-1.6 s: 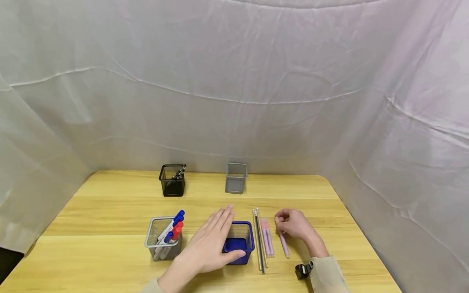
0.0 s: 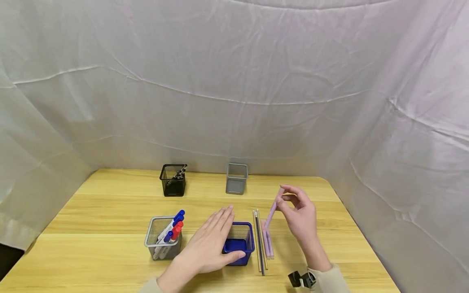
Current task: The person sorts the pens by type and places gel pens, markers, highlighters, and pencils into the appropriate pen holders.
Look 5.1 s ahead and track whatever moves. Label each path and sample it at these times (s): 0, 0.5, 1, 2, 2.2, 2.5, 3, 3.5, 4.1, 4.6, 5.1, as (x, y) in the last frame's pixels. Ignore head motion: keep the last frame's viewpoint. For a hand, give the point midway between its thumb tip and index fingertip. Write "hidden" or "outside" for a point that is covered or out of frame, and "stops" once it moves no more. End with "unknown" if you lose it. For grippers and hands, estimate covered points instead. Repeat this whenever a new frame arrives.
pink-purple highlighter: (273, 209) (257, 217) (245, 224) (247, 233) stops
right hand: (280, 194) (264, 201) (252, 209) (248, 220) (247, 222) (247, 218) (260, 206) (268, 207) (268, 216) (268, 223) (268, 225)

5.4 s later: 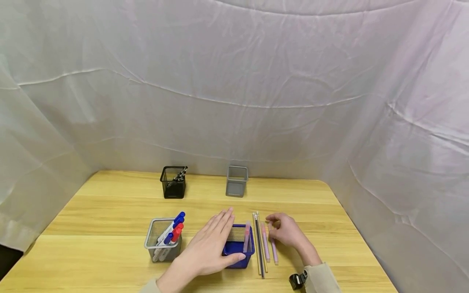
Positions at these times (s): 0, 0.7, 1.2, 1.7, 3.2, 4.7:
pink-purple highlighter: (273, 245) (271, 232) (269, 221) (266, 216) (245, 239) (238, 242)
right hand: (269, 228) (270, 216) (272, 205) (271, 201) (247, 229) (246, 223)

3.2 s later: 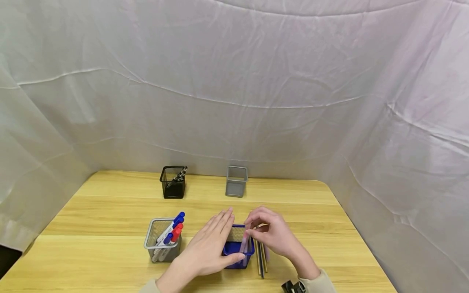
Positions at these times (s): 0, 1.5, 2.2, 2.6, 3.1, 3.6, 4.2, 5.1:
pink-purple highlighter: (267, 252) (267, 252) (267, 252) (267, 252) (267, 252) (267, 252) (268, 244) (269, 242)
right hand: (247, 229) (246, 223) (264, 205) (265, 210) (264, 216) (263, 224) (264, 228) (266, 228)

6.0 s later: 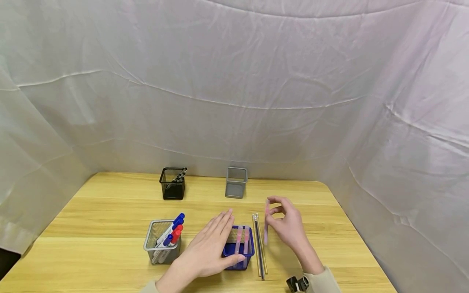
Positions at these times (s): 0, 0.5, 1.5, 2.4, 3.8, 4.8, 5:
pink-purple highlighter: (267, 222) (266, 217) (249, 229) (243, 241) stops
right hand: (268, 208) (268, 204) (252, 215) (244, 225) (264, 205) (267, 210) unknown

